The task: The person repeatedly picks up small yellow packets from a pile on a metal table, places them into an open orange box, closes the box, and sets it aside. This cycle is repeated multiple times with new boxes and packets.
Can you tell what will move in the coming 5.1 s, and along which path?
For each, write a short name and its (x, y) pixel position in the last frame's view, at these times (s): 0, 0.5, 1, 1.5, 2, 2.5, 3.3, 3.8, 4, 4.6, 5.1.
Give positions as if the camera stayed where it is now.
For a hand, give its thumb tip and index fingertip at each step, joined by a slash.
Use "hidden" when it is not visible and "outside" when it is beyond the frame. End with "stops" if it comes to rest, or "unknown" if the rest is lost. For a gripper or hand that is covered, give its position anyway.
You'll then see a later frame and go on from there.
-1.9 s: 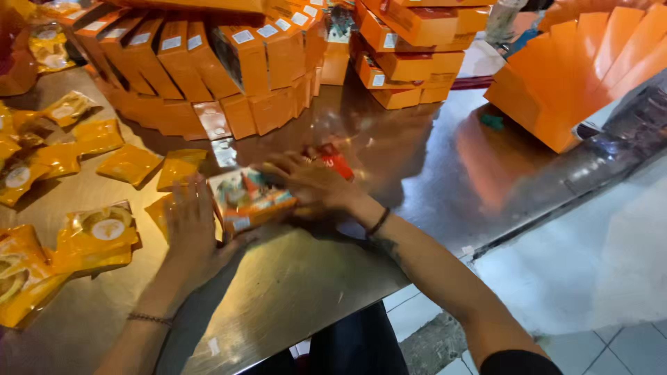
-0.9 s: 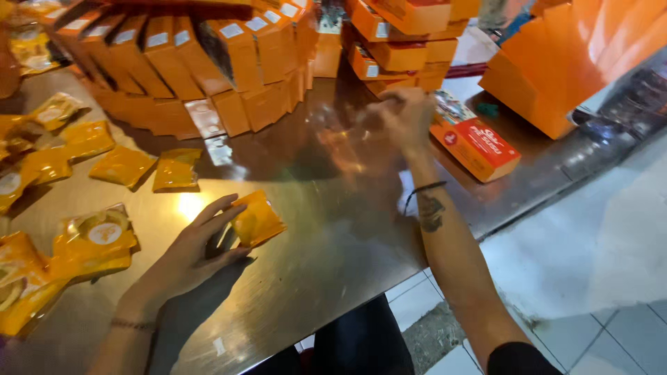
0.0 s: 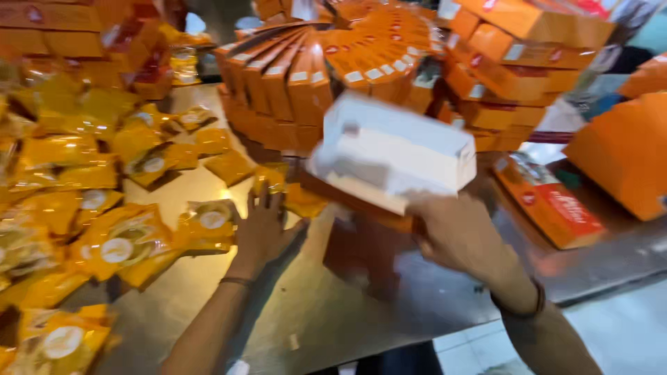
orange pie box: (388, 161) (452, 209) (452, 209) (452, 209) (452, 209) (452, 209) (452, 209) (452, 209) (452, 209) (421, 185) (397, 169)
yellow pie packet: (306, 200) (306, 200) (304, 225) (338, 202) (317, 210) (299, 225) (316, 208) (338, 193) (387, 148) (390, 192) (372, 193)
yellow pie packet: (270, 178) (249, 189) (257, 206) (254, 195) (283, 199) (283, 227) (301, 201) (305, 174) (365, 130) hidden hidden
yellow pie packet: (207, 221) (207, 221) (207, 221) (207, 221) (207, 221) (207, 221) (224, 179) (324, 187) hidden hidden hidden
left hand: (308, 226)/(284, 207) (317, 228)/(285, 202) (260, 233)/(263, 202) (237, 190)/(238, 192) (289, 205)/(288, 194) (293, 224)/(298, 213) (217, 190)/(216, 188) (323, 224)/(320, 224) (342, 236)/(348, 210) (382, 250)/(377, 245) (380, 239)/(368, 228)
right hand: (417, 241)/(420, 230) (342, 277)/(331, 231) (293, 256)/(294, 218) (325, 216)/(318, 218) (313, 208)/(323, 202) (312, 239)/(311, 227) (325, 216)/(327, 199) (337, 193)/(340, 200) (396, 158)/(397, 146) (379, 201)/(386, 189) (357, 207)/(374, 191)

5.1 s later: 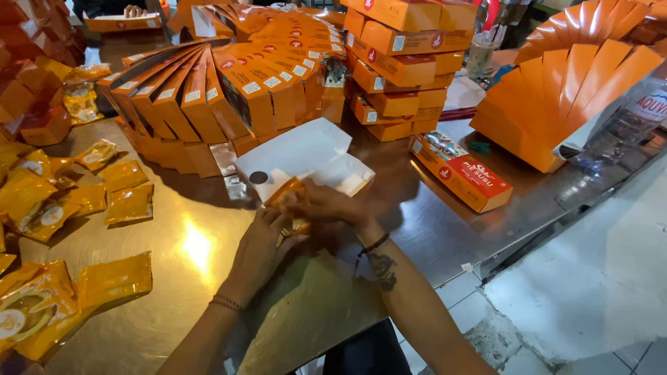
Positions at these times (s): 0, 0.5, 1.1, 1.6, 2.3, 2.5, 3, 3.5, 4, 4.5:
yellow pie packet: (115, 279) (115, 279) (115, 279) (209, 250) (210, 260) (220, 223) (236, 208) (242, 197) (255, 190) (243, 205)
yellow pie packet: hidden (8, 320) outside (146, 243) (141, 220) (130, 202) (186, 214) (206, 201) (231, 189) hidden
yellow pie packet: hidden hidden hidden hidden (68, 294) (68, 294) (68, 294) (68, 294) (68, 294) (161, 265)
yellow pie packet: hidden hidden hidden (171, 284) (145, 315) stops
left hand: (303, 244)/(290, 235) (296, 238)/(277, 219) (106, 250)/(35, 262) (192, 237)/(168, 228) (164, 235)/(148, 213) (154, 198)/(123, 200) (205, 215)/(211, 217) (199, 208)/(196, 180) (166, 232)/(142, 219) (192, 248)/(188, 228)
right hand: (273, 217)/(293, 197) (282, 214)/(303, 202) (233, 281)/(217, 268) (224, 301)/(208, 264) (233, 265)/(229, 257) (245, 216)/(240, 227) (245, 209)/(244, 195) (255, 201)/(258, 199) (261, 194)/(263, 190) (245, 206)/(251, 196)

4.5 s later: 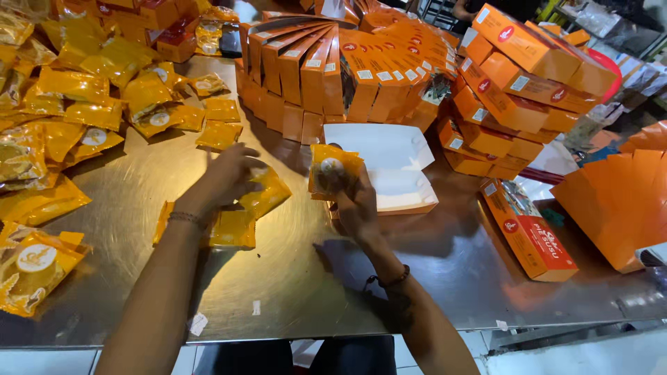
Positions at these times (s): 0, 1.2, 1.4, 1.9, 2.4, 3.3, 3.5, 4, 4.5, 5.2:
yellow pie packet: (333, 172) (391, 156) (382, 190) stops
yellow pie packet: (264, 192) (248, 179) (248, 179) (232, 178) (297, 181) (306, 195) (313, 190) (350, 164) (329, 183) (345, 197)
yellow pie packet: (167, 224) (167, 224) (167, 224) (167, 224) (167, 224) (298, 189) (312, 193) hidden hidden hidden
yellow pie packet: (231, 229) (231, 229) (231, 229) (231, 229) (231, 229) (231, 229) (231, 229) (276, 184) (316, 185) hidden
left hand: (261, 193)/(263, 174) (343, 238)/(349, 211) (353, 229)/(348, 212) (289, 189)/(272, 166) (308, 188)/(307, 164) (303, 205)/(314, 184) (298, 189)/(303, 154) (271, 215)/(274, 186) (330, 206)/(311, 183) (353, 240)/(329, 162)
right hand: (330, 175)/(336, 168) (383, 164)/(402, 165) (377, 194)/(400, 186) (354, 177)/(363, 160) (311, 199)/(314, 183) (304, 216)/(312, 200) (314, 205)/(321, 189) (357, 171)/(366, 157) (339, 180)/(328, 177) (340, 207)/(345, 219)

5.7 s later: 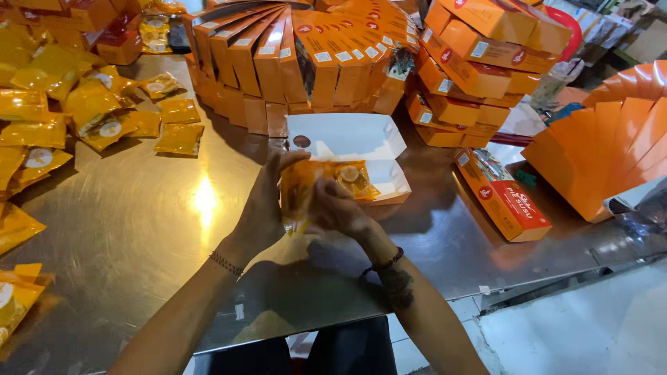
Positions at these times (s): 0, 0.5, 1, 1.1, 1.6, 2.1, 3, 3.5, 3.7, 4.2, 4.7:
orange pie box: (347, 161) (344, 165) (320, 166) (319, 166) (311, 175) (312, 184) (336, 203) (467, 198) (473, 193) (485, 192) (491, 191)
yellow pie packet: (302, 193) (386, 175) (359, 183) (356, 183) (350, 191) (350, 191) hidden hidden hidden hidden hidden
left hand: (309, 195)/(285, 148) (319, 224)/(310, 215) (314, 230)/(326, 197) (304, 231)/(322, 199) (264, 165)/(242, 153) (243, 202)/(259, 162) (307, 224)/(301, 180) (324, 238)/(328, 212) (324, 237)/(327, 212) (320, 242)/(324, 216) (318, 242)/(323, 215)
right hand: (318, 196)/(314, 187) (377, 177)/(401, 177) (358, 190)/(368, 185) (363, 176)/(369, 168) (369, 156)/(368, 153) (380, 182)/(370, 151) (329, 233)/(335, 173) (456, 214)/(484, 194) (464, 203)/(489, 190) (500, 171)/(504, 192) (645, 136)/(654, 147)

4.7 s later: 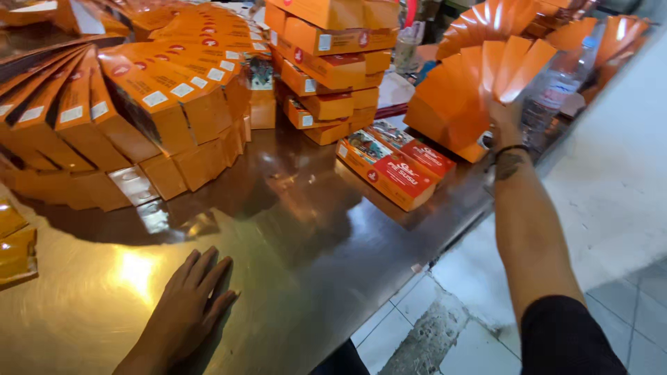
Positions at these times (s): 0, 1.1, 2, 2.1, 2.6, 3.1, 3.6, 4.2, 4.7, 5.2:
orange pie box: (518, 89) (537, 65) (563, 72) (575, 63) (308, 122) (278, 216) stops
yellow pie packet: hidden hidden hidden hidden hidden outside outside outside outside (93, 334)
yellow pie packet: hidden hidden hidden hidden hidden hidden hidden outside outside (4, 321)
left hand: (233, 299)/(229, 265) (233, 301)/(227, 265) (231, 300)/(227, 265) (231, 300)/(228, 265) (215, 282)/(197, 233) (90, 295)/(105, 273) outside outside outside (17, 334)/(1, 325)
right hand: (478, 82)/(488, 89) (518, 80)/(525, 92) (505, 102)/(562, 86) (530, 88)/(592, 74) (359, 193)/(359, 190) outside/(139, 346) outside outside outside/(105, 357) (116, 359)/(92, 339)

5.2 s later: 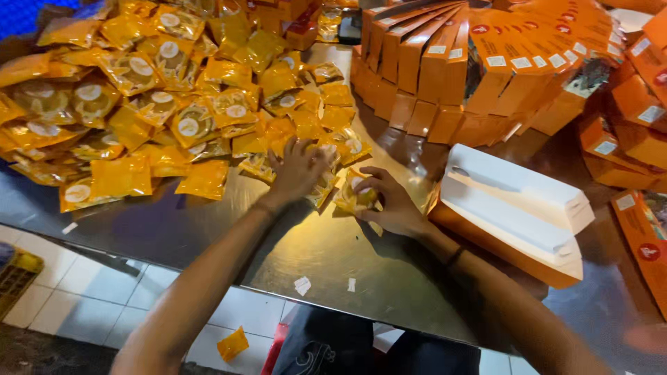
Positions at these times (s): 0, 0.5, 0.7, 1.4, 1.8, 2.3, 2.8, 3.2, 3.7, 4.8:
orange pie box: (511, 214) (511, 214) (511, 214) (511, 214) (511, 214) (509, 200) (500, 194) (495, 183) (501, 188) (501, 188)
yellow pie packet: (356, 193) (377, 198) (394, 183) (389, 181) (471, 148) (473, 196) (458, 204) (449, 203) (461, 204) (461, 204)
yellow pie packet: (325, 154) (359, 155) (374, 170) (383, 176) hidden hidden hidden hidden hidden hidden
yellow pie packet: (321, 190) (323, 185) (323, 185) (341, 190) (526, 146) hidden hidden hidden hidden hidden
yellow pie packet: (351, 146) (351, 146) (351, 146) (351, 146) (351, 146) (351, 146) (351, 146) (351, 146) (351, 146) (388, 172)
left hand: (329, 165)/(326, 155) (356, 169)/(349, 155) (378, 173)/(385, 163) (332, 207)/(326, 186) (411, 201)/(406, 151) (445, 243)/(438, 229) (432, 230)/(433, 201) (436, 231)/(436, 209) (377, 187)/(380, 169) (373, 152)/(373, 155)
right hand: (356, 216)/(356, 195) (386, 190)/(396, 178) (405, 171)/(414, 166) (383, 198)/(392, 179) (463, 156)/(471, 141) (457, 201)/(476, 195) (449, 212)/(471, 222) (454, 217)/(470, 224) (366, 218)/(378, 179) (393, 176)/(395, 168)

